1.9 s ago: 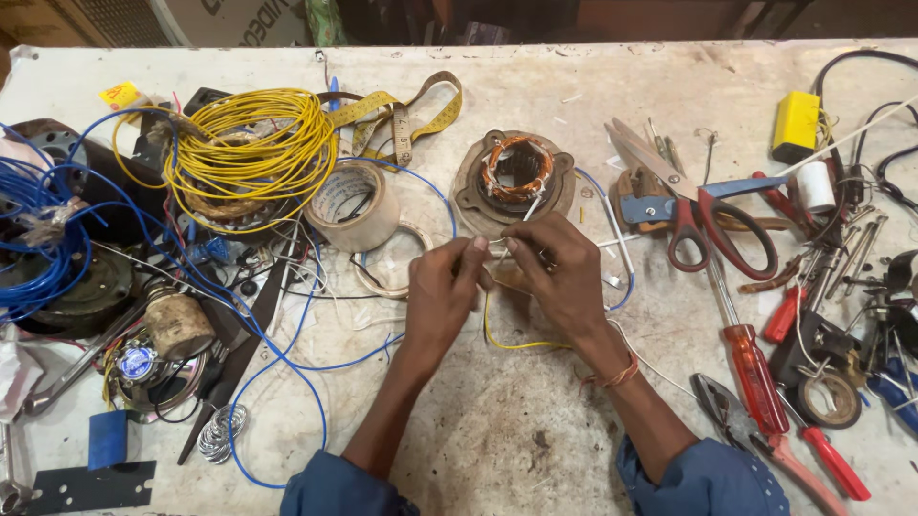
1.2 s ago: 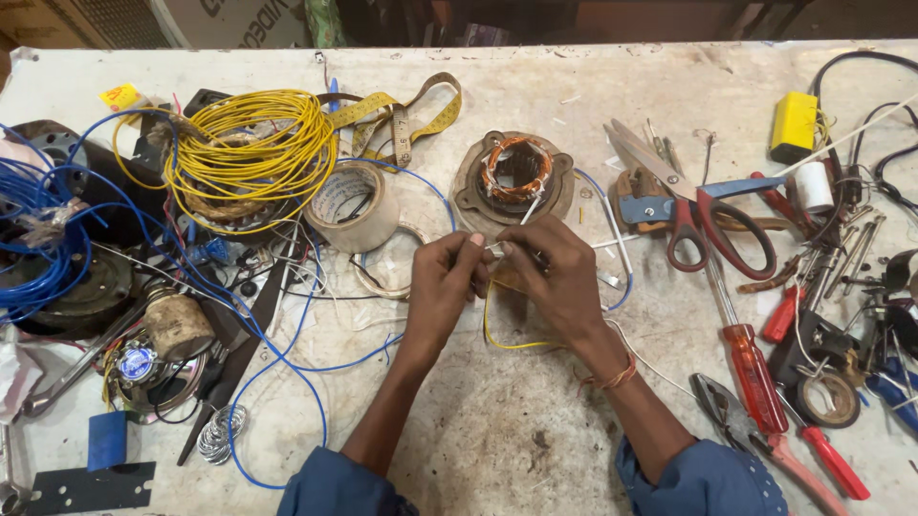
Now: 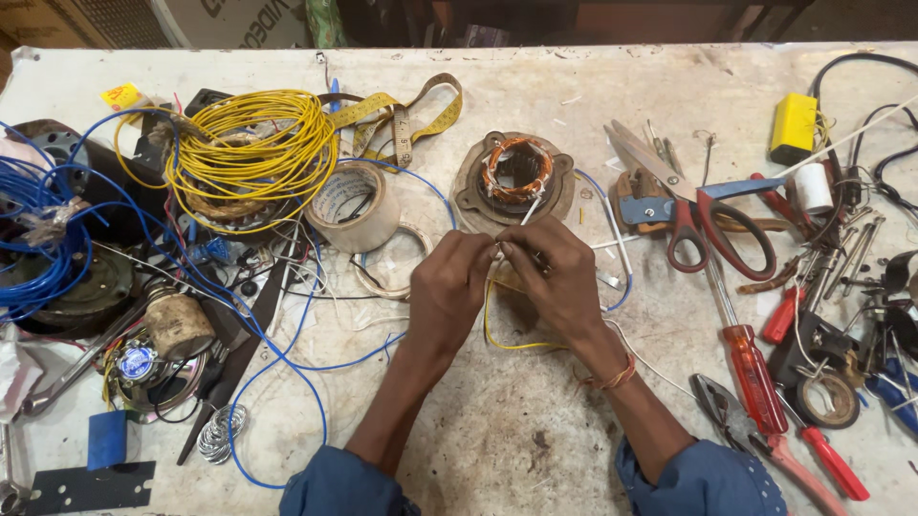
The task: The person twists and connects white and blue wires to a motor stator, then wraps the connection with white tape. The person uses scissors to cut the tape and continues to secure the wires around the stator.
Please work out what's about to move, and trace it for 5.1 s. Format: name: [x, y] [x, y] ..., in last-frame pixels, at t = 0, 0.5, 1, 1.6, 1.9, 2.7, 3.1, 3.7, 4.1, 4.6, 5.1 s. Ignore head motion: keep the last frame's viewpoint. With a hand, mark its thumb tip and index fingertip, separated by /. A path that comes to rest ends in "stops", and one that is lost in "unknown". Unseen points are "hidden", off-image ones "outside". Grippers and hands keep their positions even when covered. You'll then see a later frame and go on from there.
yellow lead wire: [519, 347] [523, 341] [523, 341] [522, 342] [522, 342] [525, 340] [528, 340] [528, 340] [536, 337] [528, 334] [534, 340]
short blue wire: [625, 297] [625, 297] [625, 297] [625, 297] [625, 297] [625, 297] [625, 297] [625, 297] [631, 277] [584, 338] [560, 354]
white insulating sleeve: [618, 235] [618, 235] [618, 235] [618, 235] [618, 235] [618, 235] [618, 235] [618, 235] [618, 235] [535, 316] [518, 322]
left hand: [490, 250]/[488, 246] [493, 248]/[491, 228] [484, 235]/[495, 261] [489, 246]/[490, 236] [484, 236]/[489, 251] [485, 233]/[503, 241] [471, 224]/[497, 239] [500, 241]/[500, 246] [497, 235]/[498, 249] stops

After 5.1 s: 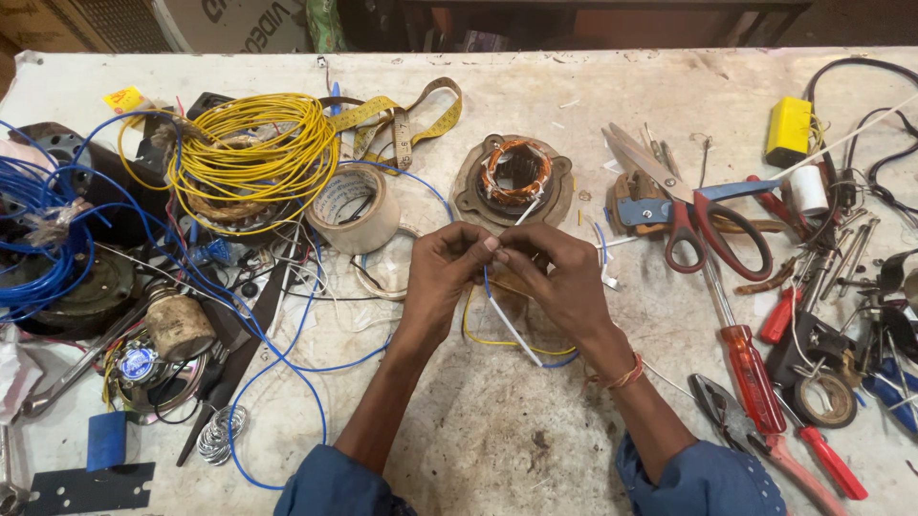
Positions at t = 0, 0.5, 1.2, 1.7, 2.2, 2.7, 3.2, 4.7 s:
yellow lead wire: [531, 350] [545, 358] [547, 317] [540, 323] [531, 339] stops
short blue wire: [556, 364] [527, 365] [520, 352] [518, 352] [508, 374] [506, 382] stops
white insulating sleeve: [515, 331] [491, 332] [481, 320] [480, 320] [473, 338] [469, 342] [475, 343] [475, 335]
left hand: [493, 241]/[496, 245] [496, 248]/[497, 227] [488, 229]/[488, 224] [494, 229]/[492, 222] [491, 242]/[491, 229] [485, 246]/[485, 236] [491, 250]/[492, 242] [493, 249]/[494, 241]
right hand: [503, 253]/[506, 238] [515, 243]/[518, 232] [531, 246]/[526, 233] [525, 236]/[521, 218] [522, 247]/[514, 229] [518, 253]/[510, 237] stops

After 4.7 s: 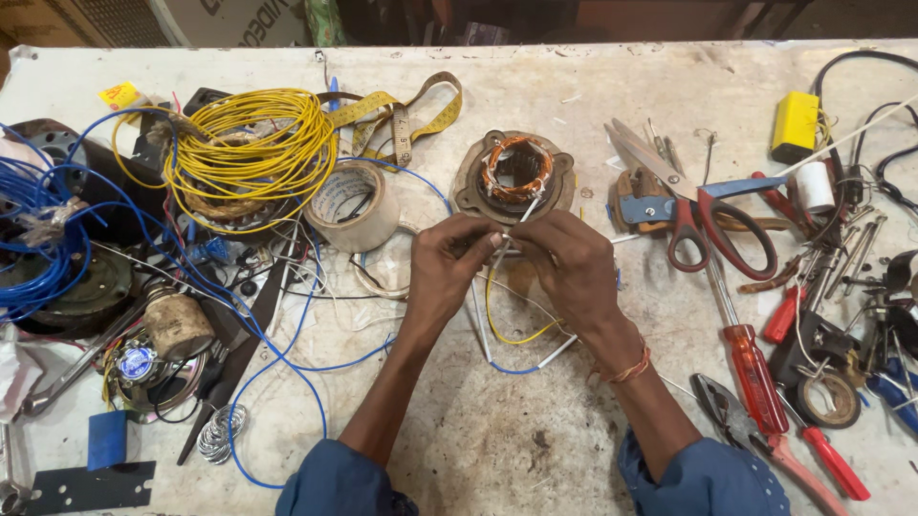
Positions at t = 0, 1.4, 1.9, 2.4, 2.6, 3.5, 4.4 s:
yellow lead wire: [536, 334] [565, 312] [602, 326] [597, 327] [595, 327] [610, 310] [606, 305]
short blue wire: [514, 371] [522, 382] [524, 384] [525, 387] [522, 384] [504, 362] [502, 363]
white insulating sleeve: hidden [541, 231] [542, 225] [543, 219] stops
white insulating sleeve: [480, 325] [486, 355] [487, 351] [488, 348] [485, 347] [477, 328] [474, 331]
left hand: [498, 239]/[499, 232] [507, 245]/[516, 229] [512, 239]/[512, 225] [516, 237]/[516, 223] [516, 236]/[519, 223] [500, 237]/[506, 219] [497, 233]/[512, 215]
right hand: [518, 242]/[514, 230] [561, 232]/[564, 217] [578, 206]/[581, 206] [590, 191]/[593, 202] [589, 190]/[592, 202] [593, 208]/[593, 192] [587, 201]/[589, 194]

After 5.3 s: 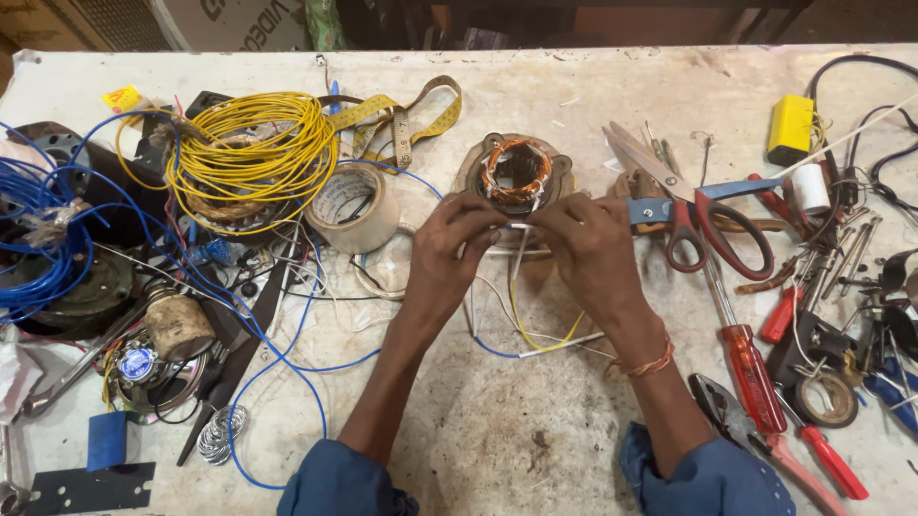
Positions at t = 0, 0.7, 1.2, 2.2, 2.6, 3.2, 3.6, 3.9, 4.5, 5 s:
yellow lead wire: [574, 328] [576, 338] [576, 341] [565, 315] [576, 308] [589, 299] stops
short blue wire: [496, 353] [495, 356] [495, 355] [490, 373] [484, 371] [474, 355] [467, 353] [467, 359] [465, 353] [468, 339]
white insulating sleeve: [519, 225] [519, 229] [519, 232] [530, 230] [534, 229] [530, 226] [501, 220] [519, 204] stops
white insulating sleeve: [472, 311] [472, 328] [469, 324] hidden hidden hidden [447, 320] [448, 328] hidden hidden
left hand: [492, 235]/[500, 216] [499, 236]/[501, 226] [491, 233]/[497, 220] [507, 256]/[525, 225] [501, 248]/[518, 228] [499, 238]/[515, 220] [462, 246]/[455, 234] [456, 258]/[454, 236] [452, 248]/[455, 228] [455, 236]/[456, 217]
right hand: [539, 234]/[530, 221] [524, 242]/[523, 235] [530, 243]/[523, 224] [549, 246]/[545, 229] [553, 233]/[561, 226] [571, 227]/[582, 225] [576, 219]/[586, 213] [571, 225]/[584, 221] [574, 228]/[585, 225] [578, 222]/[588, 218]

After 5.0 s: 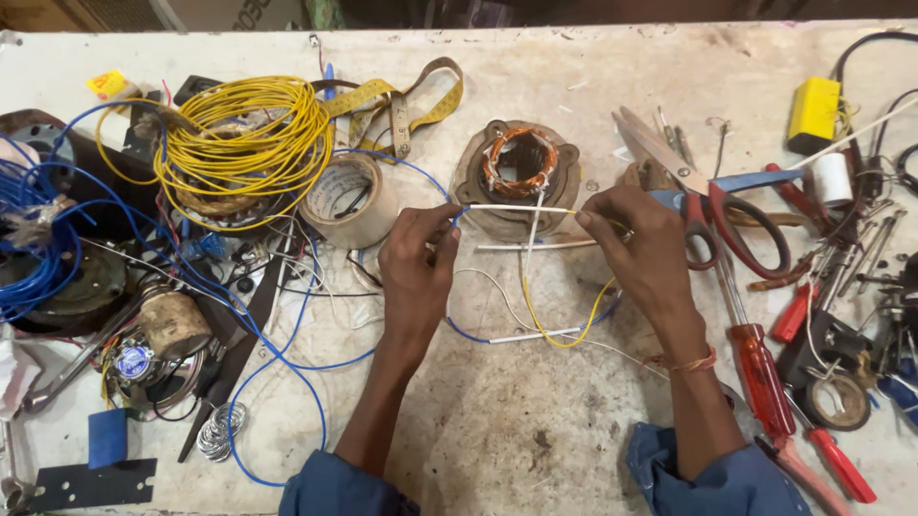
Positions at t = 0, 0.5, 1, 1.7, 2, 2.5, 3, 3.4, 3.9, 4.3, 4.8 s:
yellow lead wire: [597, 301] [625, 273] [625, 273] [625, 273] [625, 273] [633, 254] [641, 265] [643, 256] stops
short blue wire: [468, 337] [489, 338] [474, 331] [482, 350] [492, 351] [477, 339] [473, 336] [466, 329] stops
white insulating sleeve: [518, 208] [518, 208] [518, 208] [518, 208] [518, 208] [563, 209] [574, 216] [571, 208] stops
white insulating sleeve: hidden [468, 284] [480, 257] [476, 262] [479, 271] [506, 226] stops
left hand: [454, 231]/[456, 211] [475, 232]/[478, 220] [483, 245]/[488, 235] [488, 237]/[496, 223] [495, 239]/[501, 223] [499, 237]/[507, 220] [504, 236]/[508, 220] stops
right hand: [582, 215]/[592, 211] [482, 275]/[485, 276] [466, 299]/[468, 306] [468, 333]/[473, 334] [477, 336]/[484, 330] [537, 218]/[527, 225] stops

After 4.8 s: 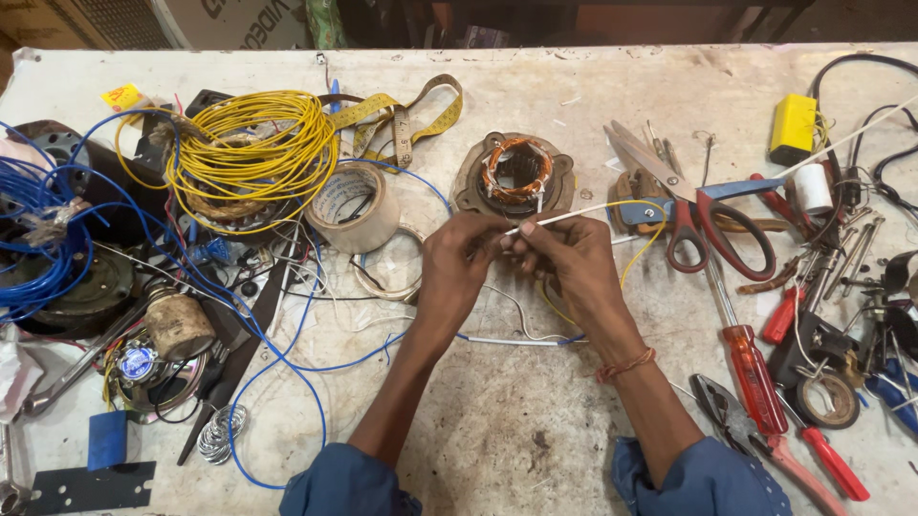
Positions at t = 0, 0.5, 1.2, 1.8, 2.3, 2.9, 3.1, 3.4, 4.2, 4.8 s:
short blue wire: [462, 337] [556, 343] [557, 343] [557, 343] [439, 334] [447, 283] [449, 263] [453, 240] hidden hidden
white insulating sleeve: [567, 215] [559, 217] [562, 214] [543, 213] stops
white insulating sleeve: [509, 232] hidden hidden hidden [464, 251] [471, 247] stops
left hand: [502, 240]/[503, 226] [497, 237]/[497, 233] [499, 237]/[497, 232] [486, 231]/[486, 207] [421, 209]/[418, 191] [428, 222]/[421, 194] [429, 222]/[424, 196] [431, 221]/[427, 196] [432, 231]/[431, 204] [434, 229]/[434, 204]
right hand: [526, 227]/[519, 234] [516, 229]/[513, 235] [517, 227]/[511, 232] [595, 356]/[580, 338] [540, 342]/[537, 334] [533, 365]/[534, 341] [522, 348]/[526, 346] [514, 344]/[520, 338] [511, 335]/[515, 327] [510, 336]/[517, 328]

